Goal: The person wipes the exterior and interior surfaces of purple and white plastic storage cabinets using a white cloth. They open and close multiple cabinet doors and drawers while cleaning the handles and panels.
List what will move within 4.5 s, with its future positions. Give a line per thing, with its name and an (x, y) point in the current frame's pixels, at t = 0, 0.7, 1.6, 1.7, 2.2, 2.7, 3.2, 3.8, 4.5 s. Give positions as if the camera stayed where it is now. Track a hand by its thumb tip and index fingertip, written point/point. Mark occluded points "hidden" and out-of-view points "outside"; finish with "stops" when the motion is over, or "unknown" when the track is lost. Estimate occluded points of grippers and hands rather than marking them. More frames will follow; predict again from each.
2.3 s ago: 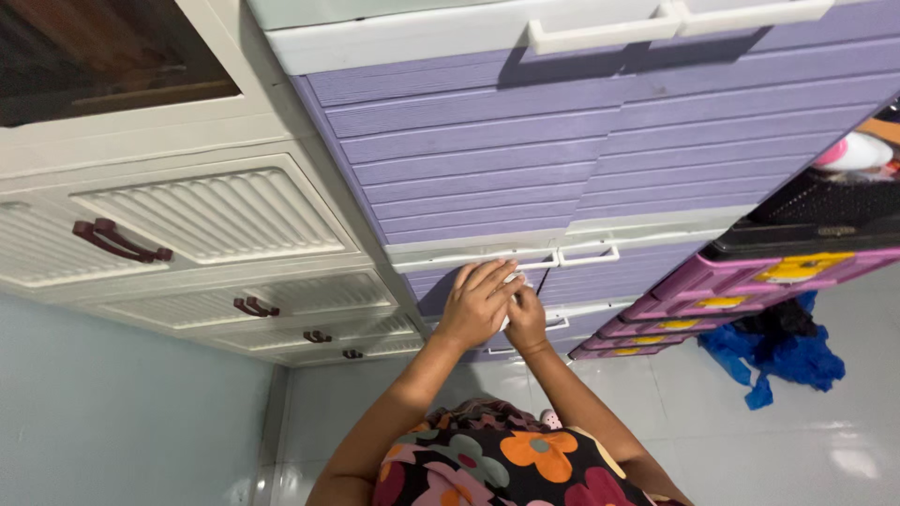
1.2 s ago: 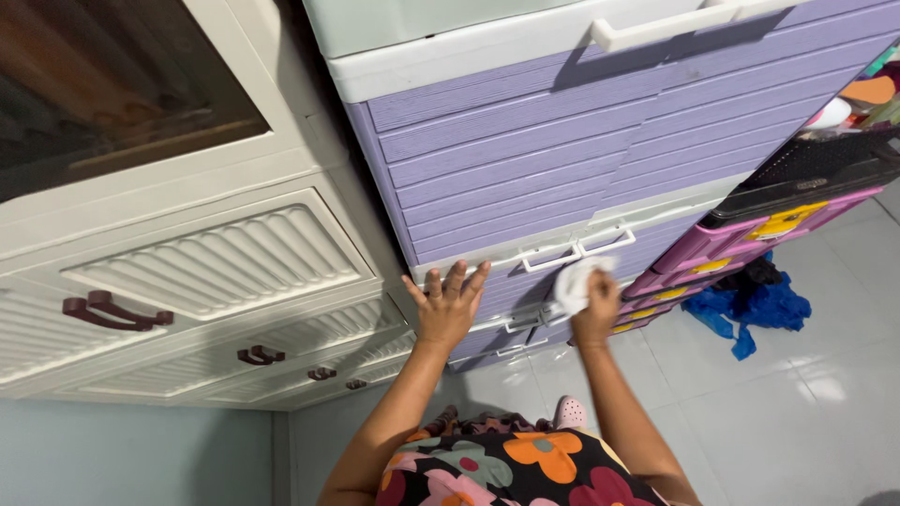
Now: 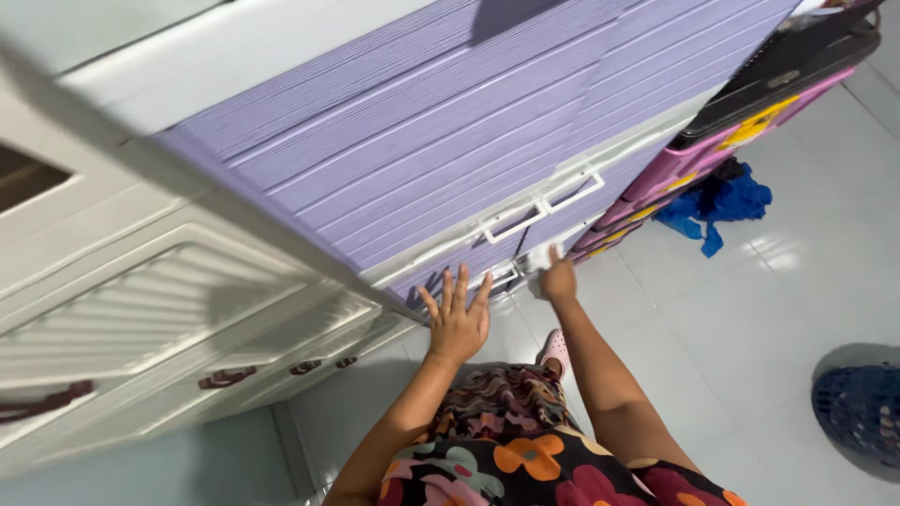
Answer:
white cloth: (539, 259) (533, 263) (546, 292) (534, 293) (515, 283) (605, 178) (653, 188) (589, 212) (635, 256)
left hand: (484, 307)/(489, 278) (509, 316)/(508, 281) (517, 313)/(495, 283) (510, 317)/(490, 290) (470, 336)/(452, 314) (500, 275)/(496, 253) (514, 256)/(512, 233) (538, 273)/(508, 225) (602, 262)/(597, 221)
right hand: (538, 267)/(551, 237) (547, 271)/(528, 252) (539, 285)/(537, 284) (528, 283)/(522, 284) (507, 272)/(506, 279) (593, 190)/(608, 161) (669, 195)/(683, 164) (595, 209)/(595, 198) (669, 279)/(679, 223)

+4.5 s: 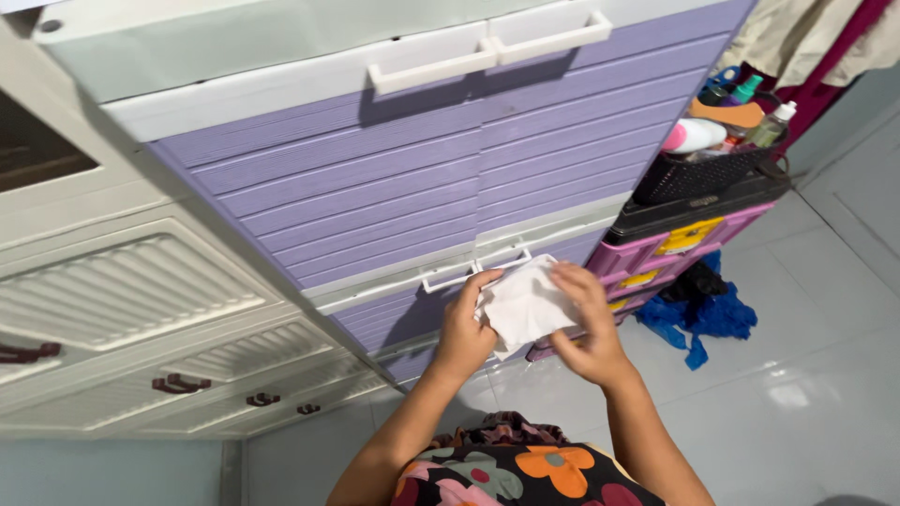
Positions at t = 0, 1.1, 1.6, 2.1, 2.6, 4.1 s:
white cloth: (526, 304) (546, 303) (537, 323) (537, 335) (534, 341) (526, 356)
left hand: (505, 308)/(499, 272) (509, 317)/(528, 312) (519, 306)/(515, 273) (542, 313)/(514, 238) (535, 335)/(553, 272) (533, 312)/(522, 297)
right hand: (554, 327)/(551, 277) (589, 279)/(558, 269) (595, 292)/(594, 272) (520, 366)/(559, 293) (530, 355)/(559, 285) (525, 332)/(520, 321)

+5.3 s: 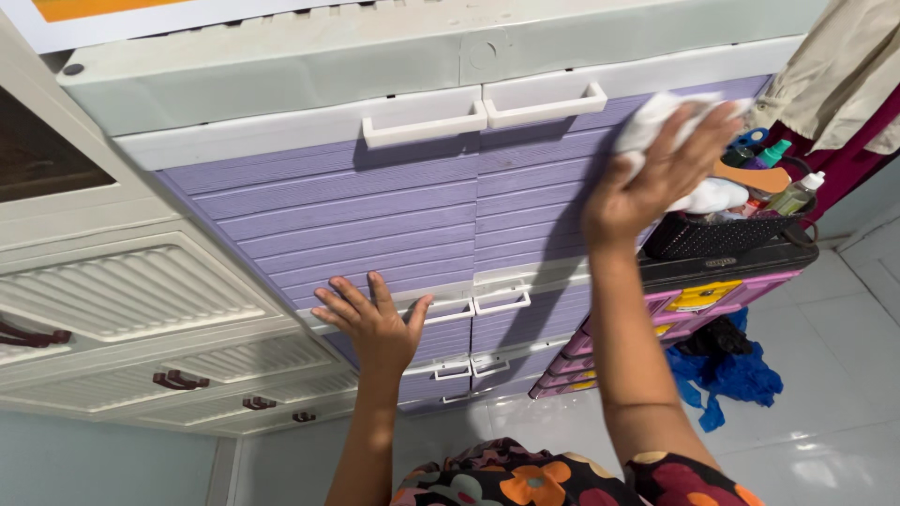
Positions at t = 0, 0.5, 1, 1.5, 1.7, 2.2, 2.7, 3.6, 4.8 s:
white cloth: (675, 145) (600, 211) (449, 210) (560, 159) (439, 179) (488, 206) (345, 252) (535, 182) (451, 27)
left hand: (430, 298)/(370, 273) (424, 297)/(377, 269) (348, 227)/(297, 199) (327, 237)/(298, 208) (318, 240)/(287, 212) (294, 244)/(216, 218) (261, 263)/(227, 213) (466, 146)/(441, 102) (325, 98)/(274, 36)
right hand: (617, 162)/(671, 116) (559, 229)/(561, 204) (412, 233)/(427, 197) (538, 166)/(581, 137) (402, 201)/(423, 162) (461, 224)/(488, 193) (312, 272)/(305, 244) (492, 206)/(521, 175) (328, 124)/(296, 29)

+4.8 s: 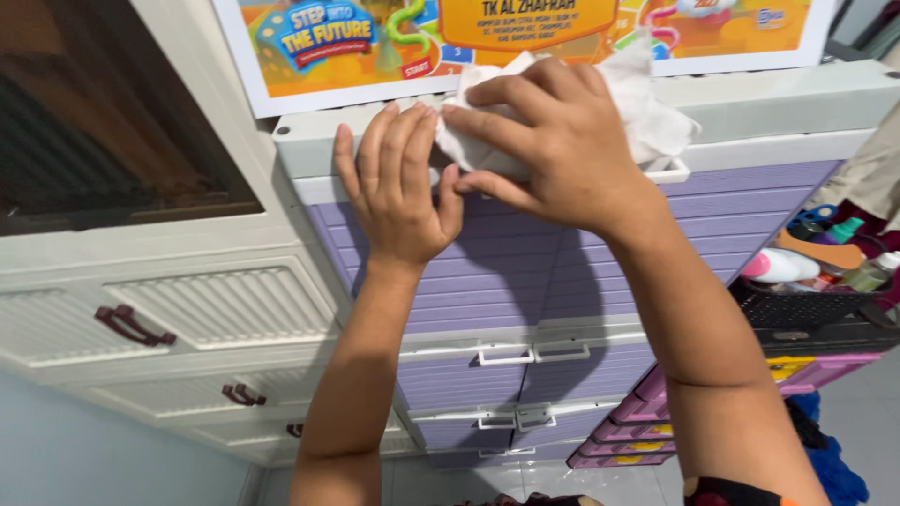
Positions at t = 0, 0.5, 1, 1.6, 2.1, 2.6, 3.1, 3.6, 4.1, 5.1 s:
white cloth: (577, 115) (644, 90) (349, 370) (123, 370) (106, 316) (190, 222) (232, 346) (262, 336) (283, 371) (334, 343)
purple cabinet door with white handle: (443, 253) (446, 248) (344, 356) (279, 352) (251, 339) (228, 355) (257, 341) (261, 340) (227, 342) (270, 326)
left hand: (457, 160)/(429, 114) (582, 202)/(531, 179) (323, 495)/(275, 374) (199, 425)/(89, 372) (168, 407)/(68, 346) (149, 419)/(36, 377) (92, 459)/(57, 370) (116, 460)/(58, 378) (97, 436)/(24, 362) (179, 409)/(124, 347)
right hand: (463, 180)/(458, 112) (631, 111)/(648, 68) (340, 398)/(369, 395) (132, 409)/(88, 392) (76, 353)/(79, 331) (191, 258)/(204, 222) (228, 386)/(206, 378) (270, 382)/(229, 370) (288, 419)/(258, 408) (340, 376)/(317, 353)

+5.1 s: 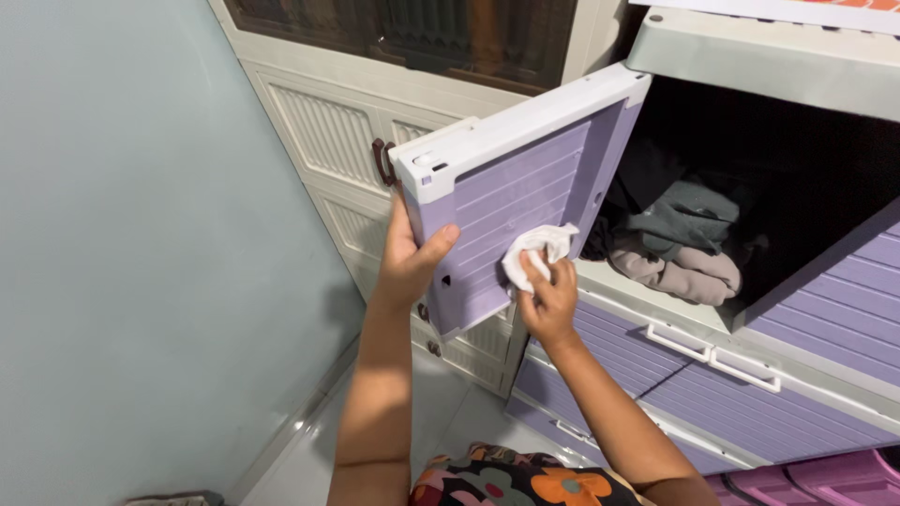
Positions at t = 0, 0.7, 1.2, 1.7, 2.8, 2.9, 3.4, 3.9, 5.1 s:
white cloth: (537, 254) (554, 281) (609, 147) (580, 241) (516, 294) (491, 304) (548, 256) (495, 288) (466, 325)
left hand: (450, 233)/(427, 167) (451, 293)/(437, 277) (463, 306)/(446, 293) (463, 310)/(448, 296) (465, 306)/(450, 289) (464, 301)/(450, 287) (461, 302)/(446, 285) (461, 301)/(446, 285) (446, 287)/(439, 268)
right hand: (525, 284)/(522, 255) (541, 299)/(548, 287) (595, 163)/(606, 131) (565, 258)/(567, 243) (504, 319)/(504, 311) (484, 333)/(482, 321) (545, 271)/(552, 265) (477, 322)/(474, 305) (465, 314)/(467, 306)

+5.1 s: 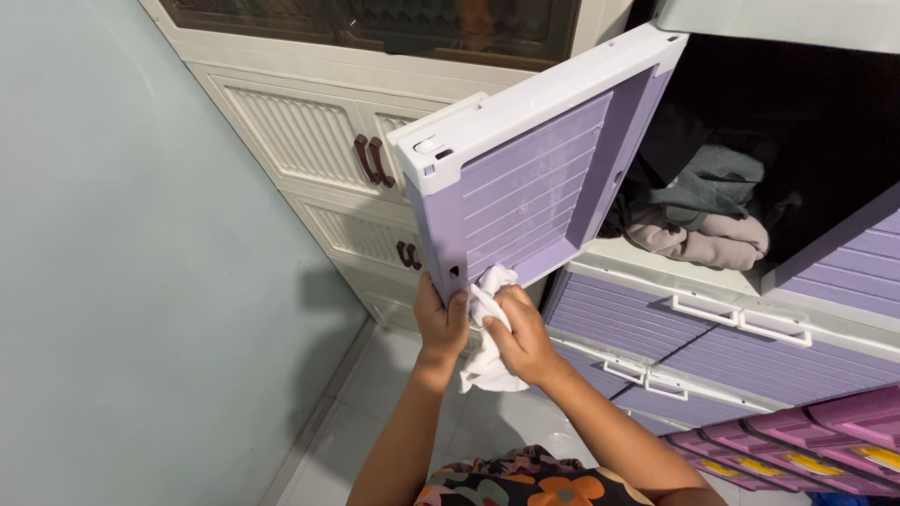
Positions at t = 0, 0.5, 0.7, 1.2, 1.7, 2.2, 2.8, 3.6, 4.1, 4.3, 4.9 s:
white cloth: (491, 330) (474, 244) (470, 275) (531, 334) (798, 412) outside (732, 223) (721, 138) outside outside outside
purple cabinet door with white handle: (532, 176) (533, 167) (529, 166) (561, 201) (749, 248) (802, 185) stops
left hand: (463, 294)/(448, 271) (439, 297)/(447, 267) (426, 281)/(444, 268) (473, 327)/(486, 308) (635, 364)/(637, 348) (717, 271)/(749, 223) (664, 275)/(671, 228) (635, 299)/(624, 243) (627, 303)/(626, 249) (633, 309)/(626, 252) (647, 309)/(620, 254)
right hand: (488, 318)/(488, 309) (458, 294)/(452, 278) (456, 314)/(447, 297) (547, 353)/(545, 331) (810, 427)/(831, 399) (899, 418)/outside (677, 253)/(696, 211) (653, 172)/(681, 122) (868, 226)/outside (816, 241)/outside outside

